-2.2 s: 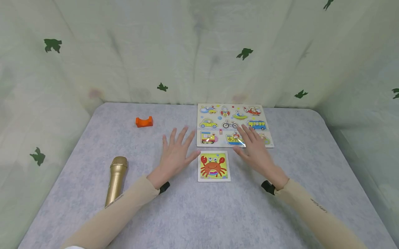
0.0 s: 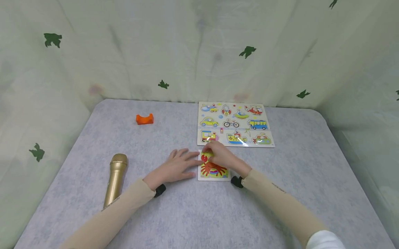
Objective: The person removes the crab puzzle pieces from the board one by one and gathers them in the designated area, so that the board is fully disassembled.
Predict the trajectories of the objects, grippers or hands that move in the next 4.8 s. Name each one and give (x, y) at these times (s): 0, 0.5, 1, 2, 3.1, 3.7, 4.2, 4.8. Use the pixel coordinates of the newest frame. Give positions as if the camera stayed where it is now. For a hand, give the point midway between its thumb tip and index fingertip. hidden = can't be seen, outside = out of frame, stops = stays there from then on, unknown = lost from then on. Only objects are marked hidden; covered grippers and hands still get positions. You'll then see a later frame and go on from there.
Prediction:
crab claw jigsaw piece: (205, 157) (205, 157) (205, 156) (229, 151) (243, 157) stops
left hand: (193, 169) (193, 169) (194, 170) (197, 170) (199, 172) (200, 172) (204, 171) (204, 171)
right hand: (200, 156) (200, 156) (201, 155) (223, 148) (235, 155) (223, 152) (209, 155) (207, 157)

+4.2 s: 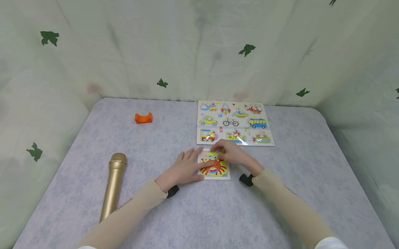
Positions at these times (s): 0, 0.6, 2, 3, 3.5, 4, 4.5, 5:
crab eyes jigsaw piece: (213, 156) (212, 155) (213, 153) (255, 154) stops
right hand: (209, 154) (207, 156) (207, 150) (250, 151) (250, 153) (250, 151) (223, 153) (215, 155)

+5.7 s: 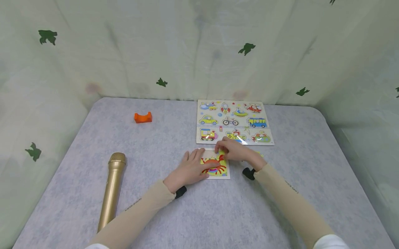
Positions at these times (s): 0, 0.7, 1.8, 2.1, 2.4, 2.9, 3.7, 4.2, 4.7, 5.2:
crab claw jigsaw piece: (222, 156) (222, 156) (237, 151) (256, 151) (271, 155) stops
left hand: (208, 169) (208, 169) (208, 169) (208, 169) (208, 169) (208, 169) (201, 171) (200, 173) (204, 173) (209, 176)
right hand: (214, 155) (215, 157) (228, 148) (247, 149) (263, 152) (264, 153) (249, 152) (217, 158) (215, 163) (215, 163)

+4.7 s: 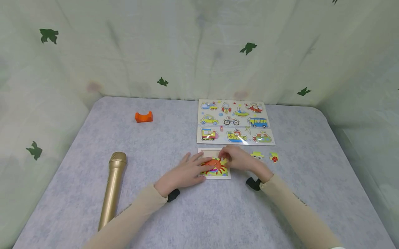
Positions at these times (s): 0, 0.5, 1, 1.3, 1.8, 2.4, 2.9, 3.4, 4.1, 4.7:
crab side and legs jigsaw piece: (223, 163) (223, 162) (223, 163) (224, 162) (248, 160) (274, 169) stops
right hand: (216, 162) (216, 163) (217, 161) (219, 158) (243, 158) (268, 166) (270, 167) (272, 168) (229, 160) (208, 162)

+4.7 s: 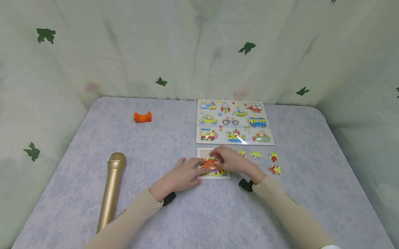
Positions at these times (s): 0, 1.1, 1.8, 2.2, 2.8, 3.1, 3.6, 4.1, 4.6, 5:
orange crab body jigsaw piece: (213, 163) (212, 163) (215, 161) (228, 160) (260, 167) stops
right hand: (207, 162) (209, 162) (209, 157) (223, 156) (253, 163) (253, 164) (253, 163) (229, 160) (202, 162) (200, 162)

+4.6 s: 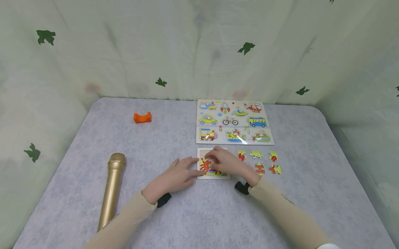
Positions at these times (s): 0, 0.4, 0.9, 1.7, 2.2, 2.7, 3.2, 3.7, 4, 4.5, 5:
crab side and legs jigsaw piece: (205, 164) (205, 164) (210, 157) (242, 166) (244, 168) (244, 168) hidden hidden hidden hidden hidden
right hand: (202, 162) (200, 162) (206, 156) (237, 163) (240, 166) (240, 165) (226, 166) (216, 170) stops

